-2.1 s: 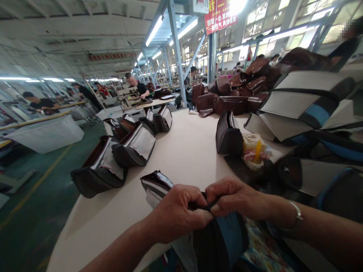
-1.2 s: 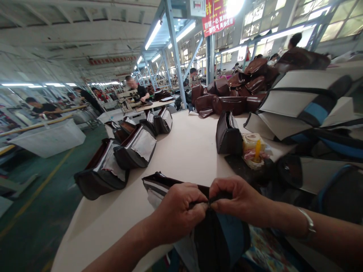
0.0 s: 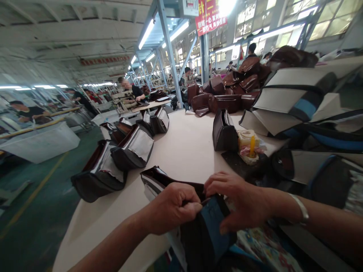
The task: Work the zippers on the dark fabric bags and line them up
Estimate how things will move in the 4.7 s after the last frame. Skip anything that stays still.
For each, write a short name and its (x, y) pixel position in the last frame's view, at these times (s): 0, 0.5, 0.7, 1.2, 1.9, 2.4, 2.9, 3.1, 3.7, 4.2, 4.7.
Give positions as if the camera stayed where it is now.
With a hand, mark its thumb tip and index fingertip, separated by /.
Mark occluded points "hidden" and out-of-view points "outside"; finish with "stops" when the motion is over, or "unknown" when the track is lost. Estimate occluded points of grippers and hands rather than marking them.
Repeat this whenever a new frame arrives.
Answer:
dark fabric bag with blue stripe: (201, 223) (186, 235) (182, 251) (193, 251) (201, 260) outside outside outside outside outside outside
left hand: (198, 210)/(196, 219) (167, 228)/(162, 243) (169, 260)/(183, 239) (194, 261)/(190, 269) (192, 265)/outside (197, 271)/outside outside outside outside outside outside
right hand: (222, 241)/(209, 201) (211, 238)/(216, 230) (209, 263)/(211, 245) outside/(205, 246) outside/(206, 250) outside/(217, 264) (215, 269)/outside (215, 269)/(215, 269) (219, 264)/(220, 270) outside outside

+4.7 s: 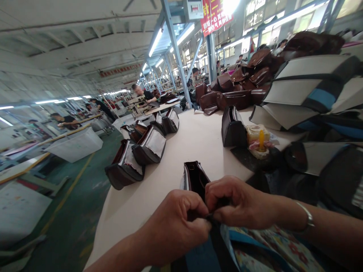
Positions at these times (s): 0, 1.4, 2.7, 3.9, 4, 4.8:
dark fabric bag with blue stripe: (212, 226) (214, 227) (210, 230) (208, 232) stops
left hand: (205, 227)/(204, 231) (206, 229)/(205, 231) (204, 224)/(203, 230) (200, 230)/(203, 237) (200, 229)/(203, 236) (197, 223)/(199, 234)
right hand: (219, 221)/(216, 221) (215, 223)/(218, 222) (218, 222)/(220, 224) (212, 233)/(217, 227) (213, 229)/(216, 226) (213, 220)/(219, 231)

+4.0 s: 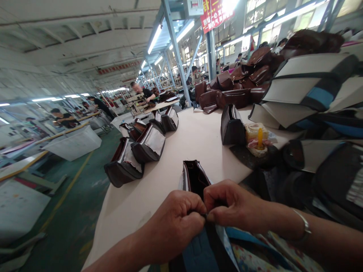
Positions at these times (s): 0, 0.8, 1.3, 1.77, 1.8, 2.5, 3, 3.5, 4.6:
dark fabric bag with blue stripe: (206, 226) (204, 225) (205, 225) (201, 235) (201, 235) (204, 244) (195, 234) (200, 230) (199, 225)
left hand: (198, 223)/(201, 230) (196, 218)/(198, 228) (194, 223)/(200, 233) (206, 221)/(183, 239) (206, 222)/(185, 240) (199, 224)/(196, 240) (189, 237)/(184, 247) (198, 229)/(187, 236) (188, 226)/(193, 232)
right hand: (211, 223)/(214, 221) (211, 214)/(217, 225) (220, 218)/(206, 222) (220, 238)/(205, 235) (220, 239)/(206, 235) (207, 230)/(217, 240) (205, 224)/(219, 231) (210, 230)/(221, 228) (203, 243)/(204, 234)

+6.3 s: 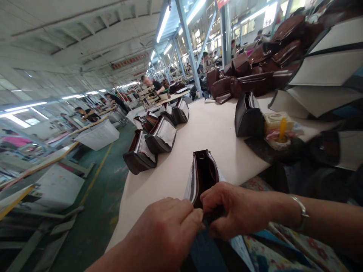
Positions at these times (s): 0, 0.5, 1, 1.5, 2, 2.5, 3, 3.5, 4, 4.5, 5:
dark fabric bag with blue stripe: (208, 224) (211, 222) (209, 227) (214, 228) (204, 226) (205, 240) (212, 249) (213, 243) (217, 247) (213, 247) (215, 239)
left hand: (199, 225)/(201, 229) (195, 218)/(201, 226) (203, 230)/(206, 227) (198, 226)/(204, 233) (202, 215)/(198, 229) (201, 226)/(198, 249) (208, 245)/(211, 255) (201, 243)/(210, 247) (196, 244)/(202, 252) (204, 233)/(193, 248) (205, 242)/(207, 246)
right hand: (216, 239)/(219, 230) (216, 245)/(222, 237) (215, 244)/(221, 236) (217, 253)/(224, 244) (209, 242)/(213, 229) (223, 233)/(215, 251) (227, 240)/(227, 249) (223, 228)/(223, 238) (220, 237)/(229, 241) (220, 233)/(232, 236) (220, 204)/(222, 212)

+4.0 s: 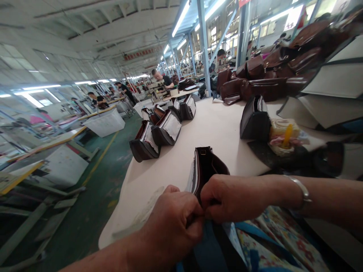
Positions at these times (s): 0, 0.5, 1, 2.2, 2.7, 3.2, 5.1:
dark fabric bag with blue stripe: (210, 223) (207, 220) (210, 215) (210, 216) (213, 216) (214, 215) (213, 171)
left hand: (192, 219)/(197, 225) (201, 208)/(190, 220) (201, 216)/(202, 221) (206, 215)/(210, 221) (202, 215)/(206, 221) (203, 259)/(208, 227) (173, 129)/(180, 124)
right hand: (214, 216)/(222, 219) (215, 212)/(225, 214) (218, 187)/(219, 196) (217, 208)/(223, 215) (214, 210)/(219, 214) (228, 218)/(218, 200) (209, 172)/(216, 173)

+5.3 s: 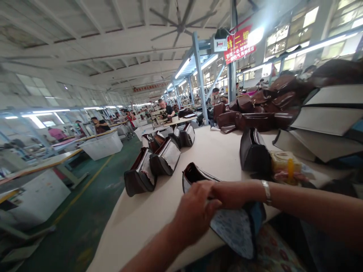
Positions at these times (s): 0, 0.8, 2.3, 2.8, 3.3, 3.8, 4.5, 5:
dark fabric bag with blue stripe: (226, 213) (228, 202) (239, 234) (239, 233) (238, 232) (237, 232) (238, 239) (239, 239)
left hand: (218, 202)/(214, 182) (239, 214)/(224, 213) (250, 225)/(243, 229) (244, 220)/(238, 224) (242, 219)/(236, 221) (239, 220)/(234, 222) (242, 233)/(237, 231) (241, 234)/(238, 235)

